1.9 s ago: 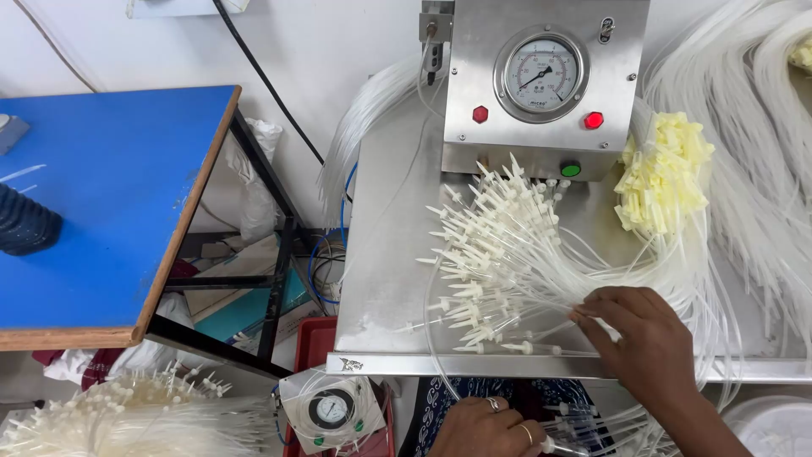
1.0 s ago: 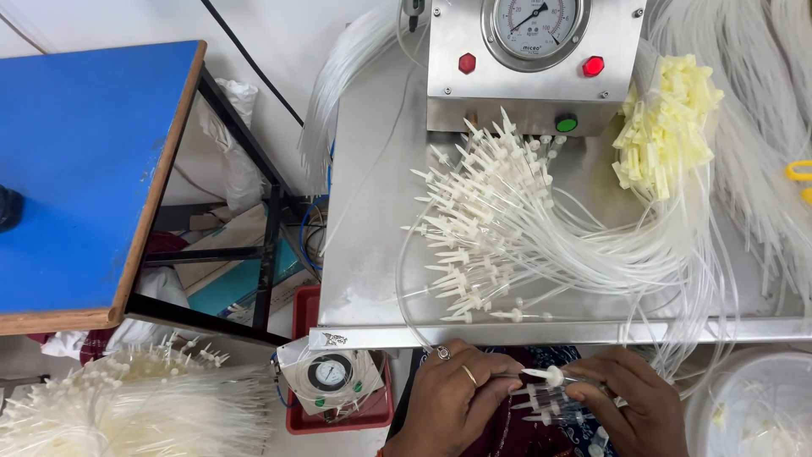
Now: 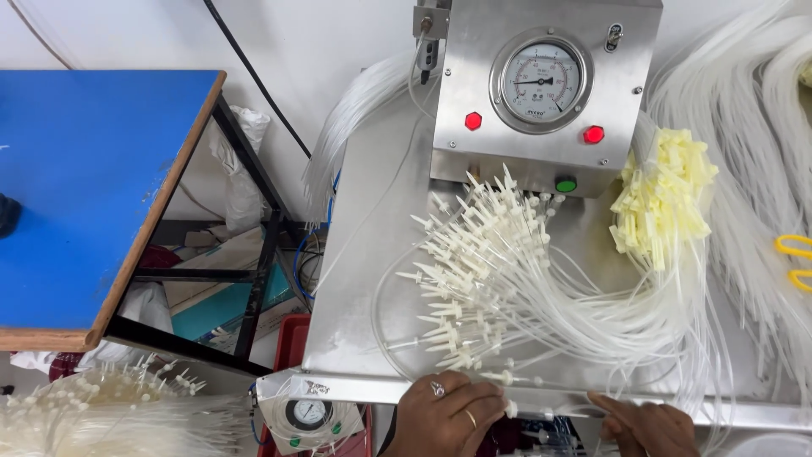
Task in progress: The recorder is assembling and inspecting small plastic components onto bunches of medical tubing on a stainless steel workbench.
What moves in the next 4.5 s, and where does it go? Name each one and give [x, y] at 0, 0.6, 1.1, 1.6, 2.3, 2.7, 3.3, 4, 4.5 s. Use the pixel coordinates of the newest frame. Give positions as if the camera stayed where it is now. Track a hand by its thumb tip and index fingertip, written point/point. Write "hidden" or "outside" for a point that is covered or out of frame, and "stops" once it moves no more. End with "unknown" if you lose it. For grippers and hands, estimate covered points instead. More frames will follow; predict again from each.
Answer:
clear air test hose: [376, 311] [376, 310] [382, 321] [407, 338] [377, 335] [381, 334] [370, 317] [373, 324] [402, 341]
IV tube with white spike: [527, 410] [528, 412] [525, 427] outside hidden hidden hidden hidden hidden
IV tube with white spike: hidden hidden hidden [524, 327] [533, 436] [527, 445] [528, 410] [534, 410] outside
left hand: [501, 411]/[499, 403] [503, 409]/[501, 404] [493, 433]/[494, 425] outside [494, 444]/[493, 428] outside/[505, 440] [500, 419]/[498, 411] [503, 417]/[502, 412] outside
right hand: [615, 409]/[606, 389] [620, 411]/[600, 392] [637, 409]/[631, 393] [502, 324]/[510, 315] [563, 445]/[557, 421] [555, 447]/[549, 432] [623, 413]/[619, 392] [630, 420]/[619, 394] [571, 363]/[571, 344]

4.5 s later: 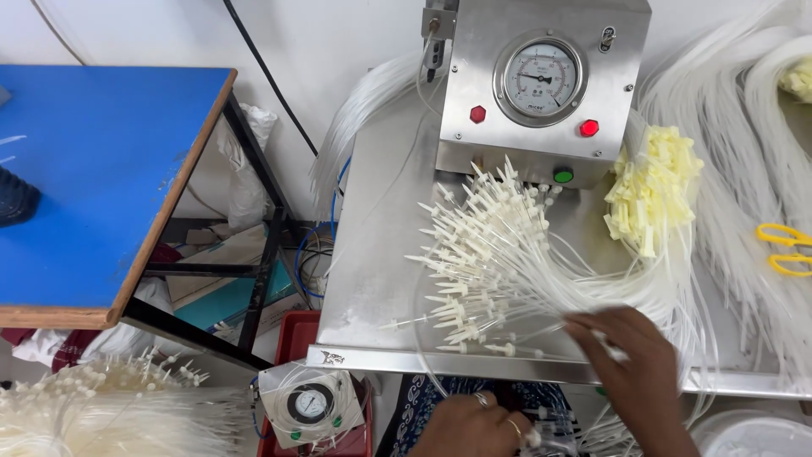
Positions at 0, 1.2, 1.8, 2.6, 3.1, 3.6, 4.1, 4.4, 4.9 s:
clear air test hose: [416, 317] [406, 309] [392, 294] [399, 295] [413, 313] [400, 302] [390, 289] stops
IV tube with white spike: hidden [537, 418] [534, 387] [540, 394] [535, 442] hidden hidden hidden hidden
IV tube with white spike: hidden hidden hidden hidden [529, 359] [539, 397] [529, 381] [533, 383] [534, 386]
left hand: [516, 440]/[512, 432] [514, 417]/[513, 407] [510, 380]/[508, 373] [517, 392]/[515, 386] outside/[524, 428] [502, 394]/[504, 384] [501, 381]/[504, 371] [510, 376]/[507, 371] [511, 378]/[510, 372]
right hand: [571, 330]/[570, 314] [556, 412]/[548, 403] [617, 391]/[610, 375] [641, 381]/[633, 371] [535, 369]/[539, 357] [547, 410]/[545, 388] [597, 390]/[602, 392] [605, 393]/[599, 373] [605, 398]/[594, 376]

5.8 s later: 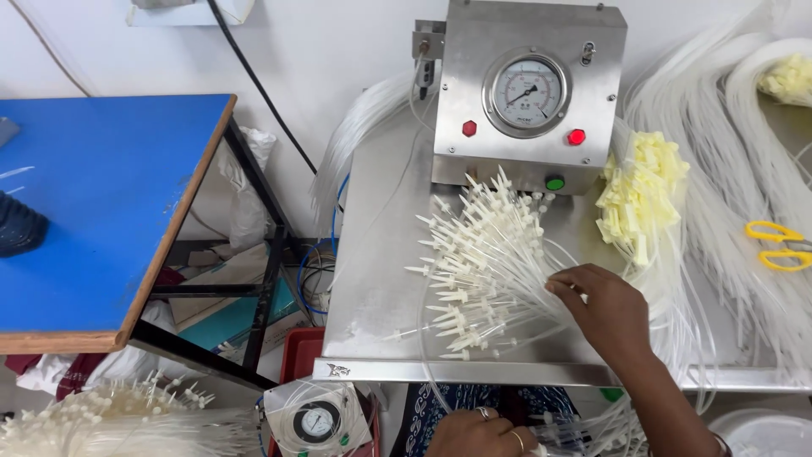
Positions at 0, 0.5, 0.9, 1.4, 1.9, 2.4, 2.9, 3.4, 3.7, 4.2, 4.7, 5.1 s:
clear air test hose: [422, 324] [397, 323] [396, 311] [381, 301] [383, 297] [384, 300] [416, 319] [419, 337] [399, 322] [399, 316] [388, 295] [384, 291]
IV tube with white spike: hidden [536, 424] [541, 401] [516, 381] [528, 382] [531, 384] [549, 443] hidden hidden hidden hidden hidden
IV tube with white spike: hidden hidden hidden hidden hidden hidden hidden hidden [538, 404] [545, 403] [531, 384] [528, 375]
left hand: [532, 447]/[519, 443] [522, 447]/[511, 414] [496, 409]/[498, 393] [481, 378]/[489, 369] [505, 372]/[503, 367] [504, 375]/[503, 369] [525, 441]/[518, 433] outside/[520, 454] [506, 433]/[508, 409] [498, 406]/[499, 391] [490, 385]/[501, 378] [498, 376]/[499, 367]
right hand: [549, 286]/[553, 282] [533, 420]/[519, 375] [556, 405]/[549, 389] [597, 399]/[598, 400] [614, 384]/[601, 368] [612, 393]/[601, 371] [563, 282]/[566, 272] [548, 308]/[548, 278] [555, 422]/[549, 386] [571, 413]/[570, 391] [588, 411]/[590, 384] [615, 384]/[607, 365]

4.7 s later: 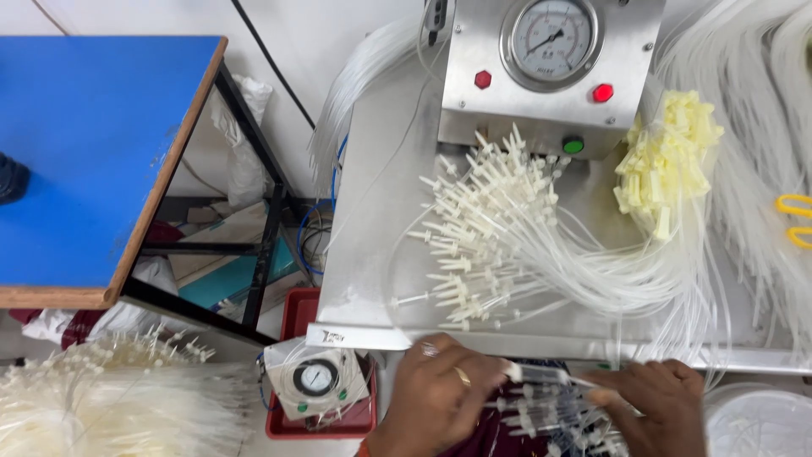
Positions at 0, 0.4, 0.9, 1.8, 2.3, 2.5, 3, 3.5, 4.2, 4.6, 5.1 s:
clear air test hose: [382, 279] [379, 272] [379, 277] [409, 306] [389, 292] [394, 290] [372, 282] [376, 276] [392, 293] [410, 312] [387, 295]
IV tube with white spike: [530, 373] [527, 361] [528, 367] [528, 444] hidden hidden hidden hidden hidden hidden hidden
IV tube with white spike: hidden hidden hidden hidden [538, 390] [529, 401] [522, 365] [526, 360] [538, 401] [540, 445] hidden
left hand: [487, 377]/[499, 371] [496, 365]/[497, 356] [504, 362]/[499, 357] [512, 445]/[512, 437] [494, 395]/[492, 375] [509, 407]/[507, 394] [493, 368]/[493, 359] [503, 357]/[499, 349] [499, 407]/[505, 402] [520, 449]/[509, 436] [488, 407]/[487, 392]
right hand: [586, 399]/[591, 372] [616, 370]/[609, 351] [610, 388]/[599, 359] [534, 262]/[536, 254] [545, 394]/[538, 363] [541, 404]/[534, 379] [607, 379]/[602, 380] [619, 378]/[604, 362] [607, 321]/[607, 304] [538, 285]/[543, 277] [584, 405]/[580, 393]

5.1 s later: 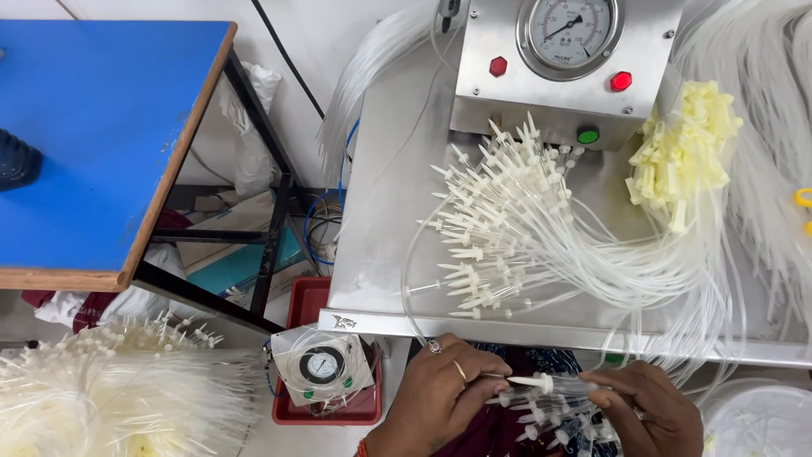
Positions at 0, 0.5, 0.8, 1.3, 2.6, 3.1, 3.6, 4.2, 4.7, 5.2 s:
clear air test hose: [403, 275] [412, 277] [393, 267] [390, 257] [420, 291] [432, 304] [408, 284] [395, 269] [390, 272] [389, 273]
IV tube with white spike: [558, 385] [555, 387] [532, 363] [531, 356] hidden hidden hidden hidden hidden hidden
IV tube with white spike: hidden hidden hidden hidden hidden hidden [558, 391] [528, 372] [533, 379] [534, 372]
left hand: [503, 386]/[501, 372] [528, 390]/[531, 379] [499, 360]/[505, 355] [511, 349]/[509, 342] [499, 401]/[497, 402] [529, 433]/[528, 435] [512, 393]/[507, 376] [514, 378]/[513, 368] [520, 364]/[514, 359] [522, 361]/[513, 357]
right hand: [595, 389]/[591, 378] [590, 382]/[584, 378] [609, 393]/[610, 388] [623, 368]/[616, 351] [594, 274]/[599, 263] [545, 322]/[543, 312] [569, 400]/[569, 378] [608, 396]/[615, 395] [628, 391]/[608, 370] [617, 392]/[603, 368]

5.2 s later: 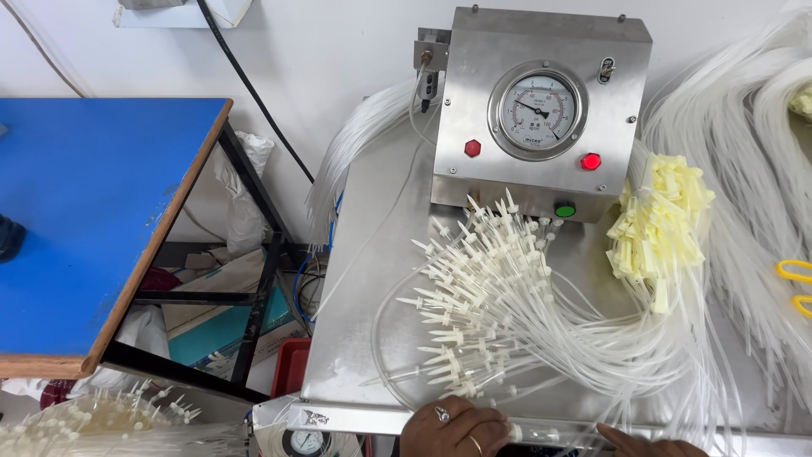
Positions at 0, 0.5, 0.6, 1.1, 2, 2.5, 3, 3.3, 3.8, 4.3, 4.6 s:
clear air test hose: [373, 336] [416, 365] [419, 367] [397, 369] [393, 360] [377, 338] [377, 330] [378, 335] [411, 362] [418, 368] [394, 360]
IV tube with white spike: [530, 434] outside outside hidden hidden hidden hidden hidden hidden hidden hidden
IV tube with white spike: hidden hidden hidden outside outside [537, 438] [536, 424] [537, 426] outside outside hidden
IV tube with white spike: hidden hidden hidden hidden hidden hidden hidden hidden hidden [550, 362] outside
left hand: [510, 433]/[501, 429] outside outside outside outside [500, 441]/[502, 432] [508, 428]/[507, 422] [510, 431]/[509, 424] outside outside outside
right hand: [623, 452]/[606, 424] [561, 351]/[566, 336] [558, 344]/[562, 334] outside/[549, 430] outside [625, 453]/outside [634, 430]/[621, 415] [638, 433]/[621, 417] [596, 383]/[596, 365] [547, 378]/[552, 359] outside/[546, 435]

